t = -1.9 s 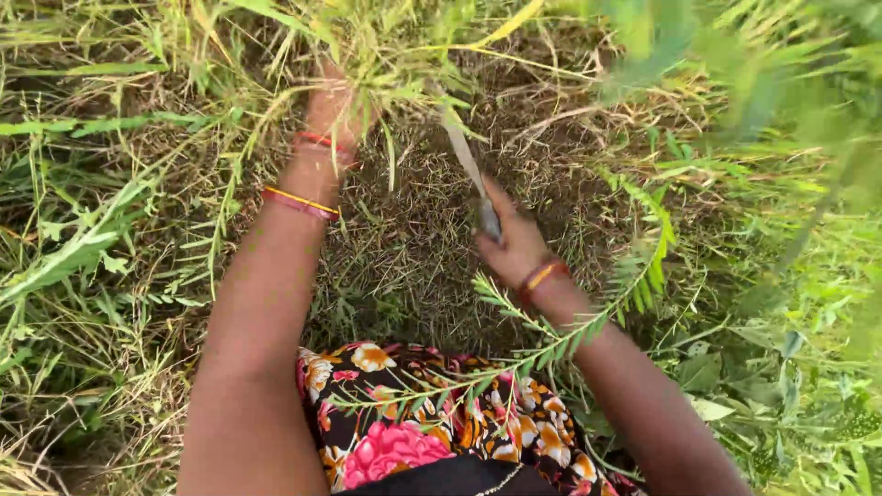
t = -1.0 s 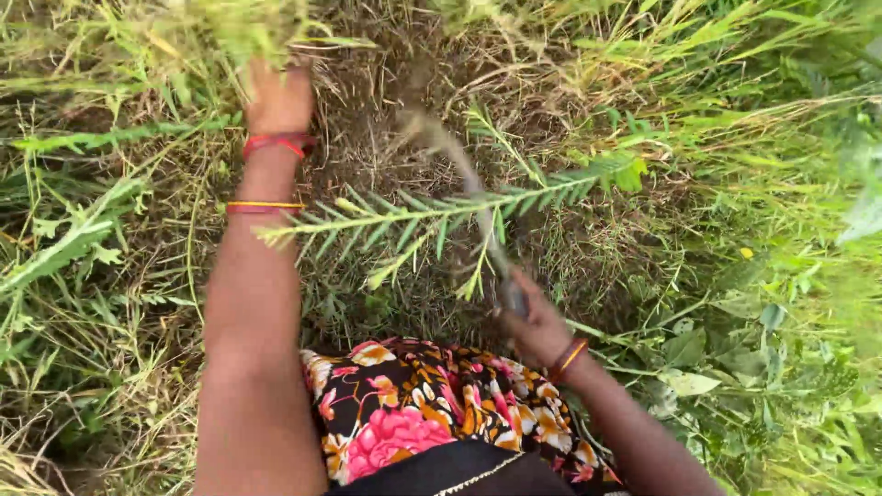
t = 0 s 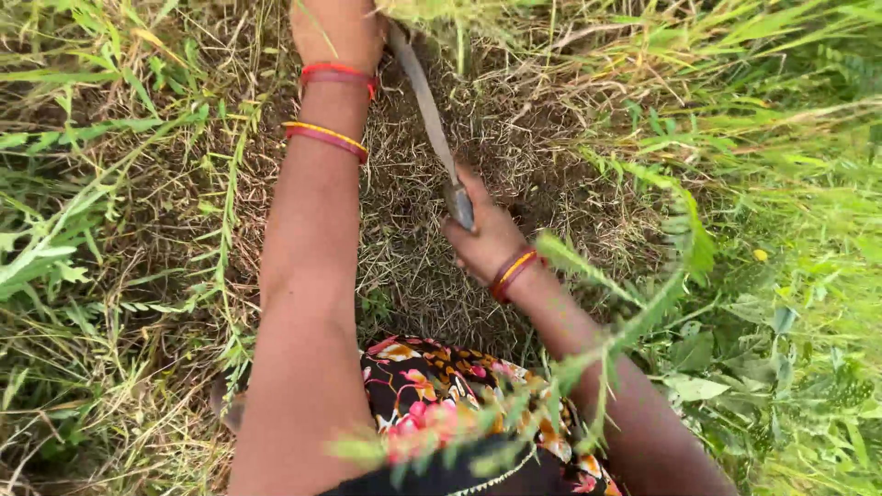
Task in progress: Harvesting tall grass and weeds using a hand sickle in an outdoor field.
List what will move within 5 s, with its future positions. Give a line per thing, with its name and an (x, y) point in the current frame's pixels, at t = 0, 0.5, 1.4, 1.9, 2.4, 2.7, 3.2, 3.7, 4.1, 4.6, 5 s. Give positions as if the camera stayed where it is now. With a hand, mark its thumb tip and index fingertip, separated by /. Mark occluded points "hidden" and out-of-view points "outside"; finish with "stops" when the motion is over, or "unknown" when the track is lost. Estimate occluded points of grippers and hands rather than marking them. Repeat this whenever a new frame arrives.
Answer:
hand sickle: (434, 127) (440, 138) (455, 125) (419, 81) (381, 72) (432, 208) (416, 143) (398, 166) (392, 165) (446, 190) (363, 144)
bundle of cut grass: (391, 18) (472, 27) outside outside outside (403, 12) (145, 149) (319, 57) (401, 35) (313, 82) (291, 29)
right hand: (446, 230)/(459, 167) (460, 236)/(462, 171) (471, 259)/(488, 197) (430, 188)/(445, 112) (405, 189)/(414, 113) (458, 317)/(465, 256) (446, 269)/(457, 207) (422, 250)/(426, 187) (422, 269)/(426, 205) (446, 296)/(466, 234) (391, 235)/(398, 168)

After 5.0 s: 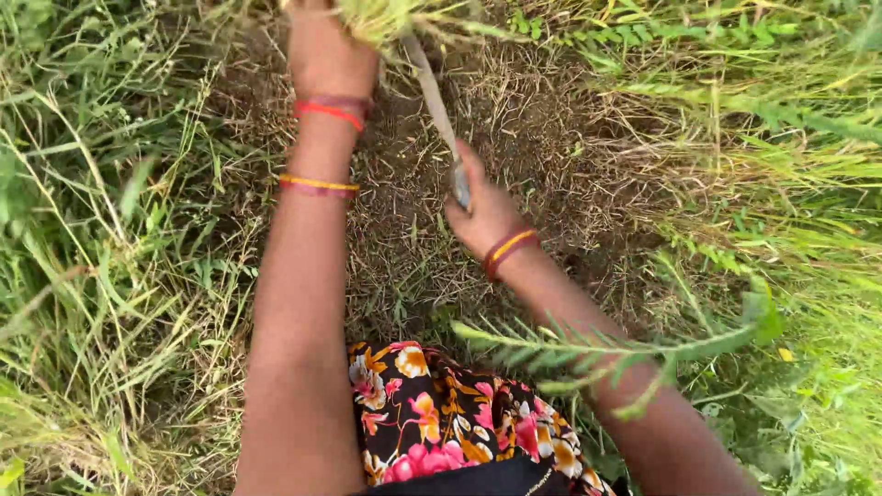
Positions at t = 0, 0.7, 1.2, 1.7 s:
hand sickle: (440, 117) (410, 185) (484, 274) (481, 289)
bundle of cut grass: (393, 17) (406, 29) (520, 182) (588, 161)
left hand: (361, 32)/outside (336, 76)/(313, 24) (411, 194)/(421, 157) (474, 233)/(478, 204)
right hand: (450, 202)/(465, 142) (440, 273)/(444, 219) (496, 316)/(496, 281) (531, 362)/(504, 345)

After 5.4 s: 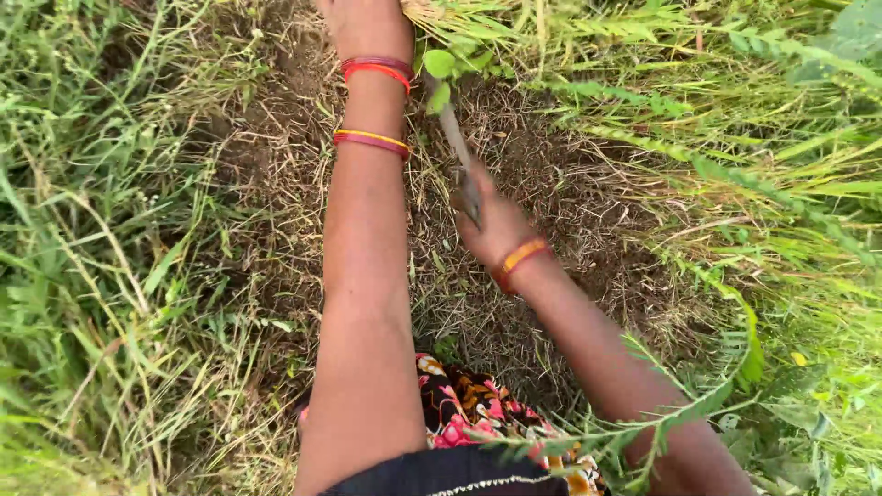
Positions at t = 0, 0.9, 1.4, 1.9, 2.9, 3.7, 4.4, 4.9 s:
hand sickle: (455, 138) (413, 142) (495, 202) (575, 200) hidden hidden hidden hidden
bundle of cut grass: hidden outside (255, 101) (54, 140) (126, 272) stops
right hand: (465, 219)/(476, 156) (457, 244)/(454, 197) (543, 304)/(546, 243) (617, 298)/(614, 251) (667, 303)/(668, 241) (599, 298)/(605, 276) (616, 268)/(629, 258) (612, 271)/(622, 253)

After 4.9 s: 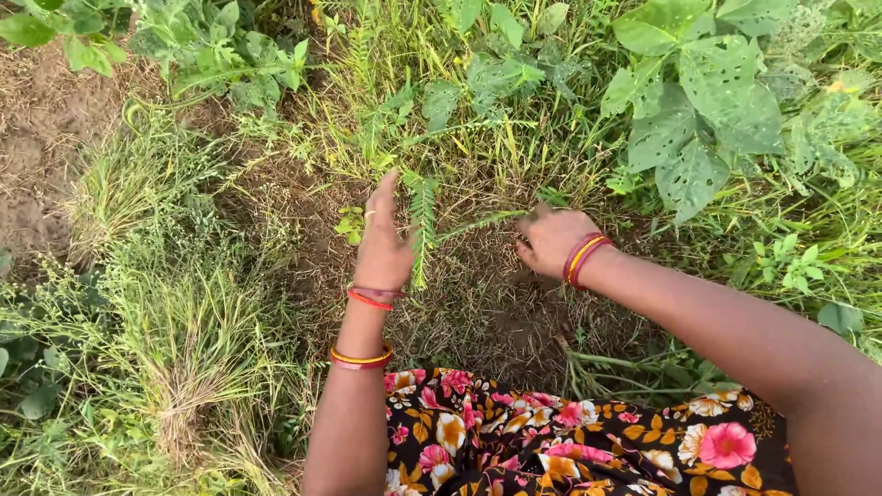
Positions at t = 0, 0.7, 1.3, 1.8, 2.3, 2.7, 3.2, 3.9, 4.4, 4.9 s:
left hand: (407, 226)/(395, 171) (447, 210)/(444, 203) (443, 192)/(438, 187) (386, 185)/(376, 176) (333, 167)/(359, 179) (333, 176)/(313, 158) (340, 183)/(341, 183) (351, 193)/(350, 193) (358, 195)/(354, 193) (367, 192)/(363, 189)
right hand: (520, 245)/(531, 229) (520, 238)/(532, 215) (529, 234)/(526, 214) (527, 231)/(530, 211) (523, 233)/(523, 212) stops

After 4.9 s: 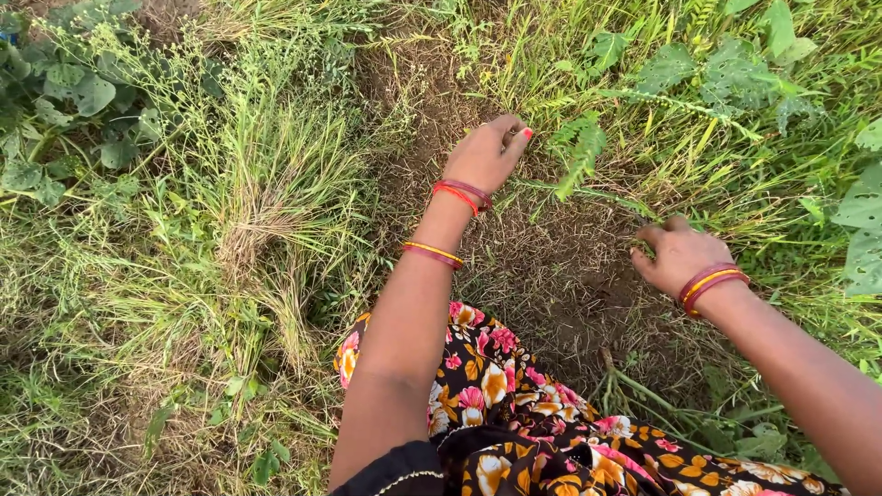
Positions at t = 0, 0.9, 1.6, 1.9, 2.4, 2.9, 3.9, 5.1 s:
left hand: (529, 132)/(521, 129) (534, 139)/(526, 140) (537, 137)/(526, 138) (538, 138)/(529, 139) (536, 149)/(527, 145) (536, 160)/(530, 155) (526, 178)/(518, 169) (553, 180)/(543, 170)
right hand: (632, 253)/(642, 235) (629, 256)/(639, 237) (626, 260)/(636, 240) (626, 261)/(635, 241) (628, 264)/(638, 241) (634, 260)/(643, 235) (648, 253)/(664, 209) (651, 262)/(654, 236)

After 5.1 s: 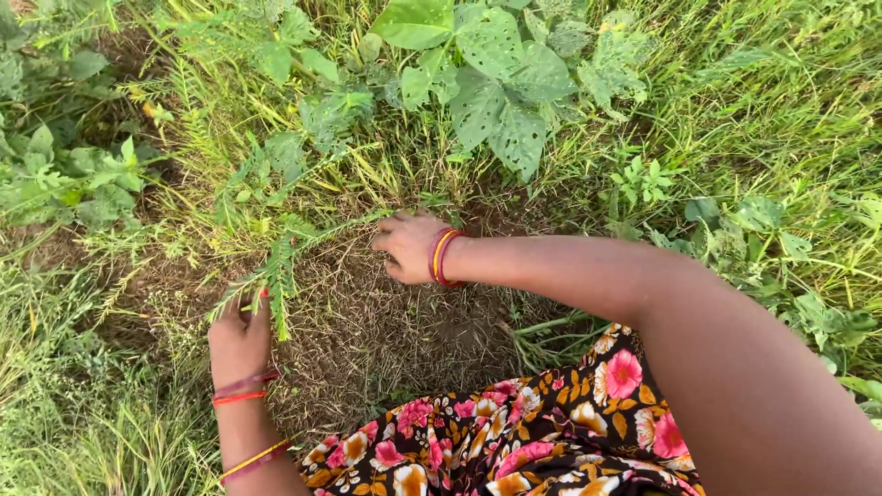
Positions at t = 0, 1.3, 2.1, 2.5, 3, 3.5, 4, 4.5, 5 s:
left hand: (266, 296)/(257, 293) (272, 285)/(234, 253) (267, 291)/(237, 268) (270, 293)/(244, 273) (272, 298)/(252, 279) stops

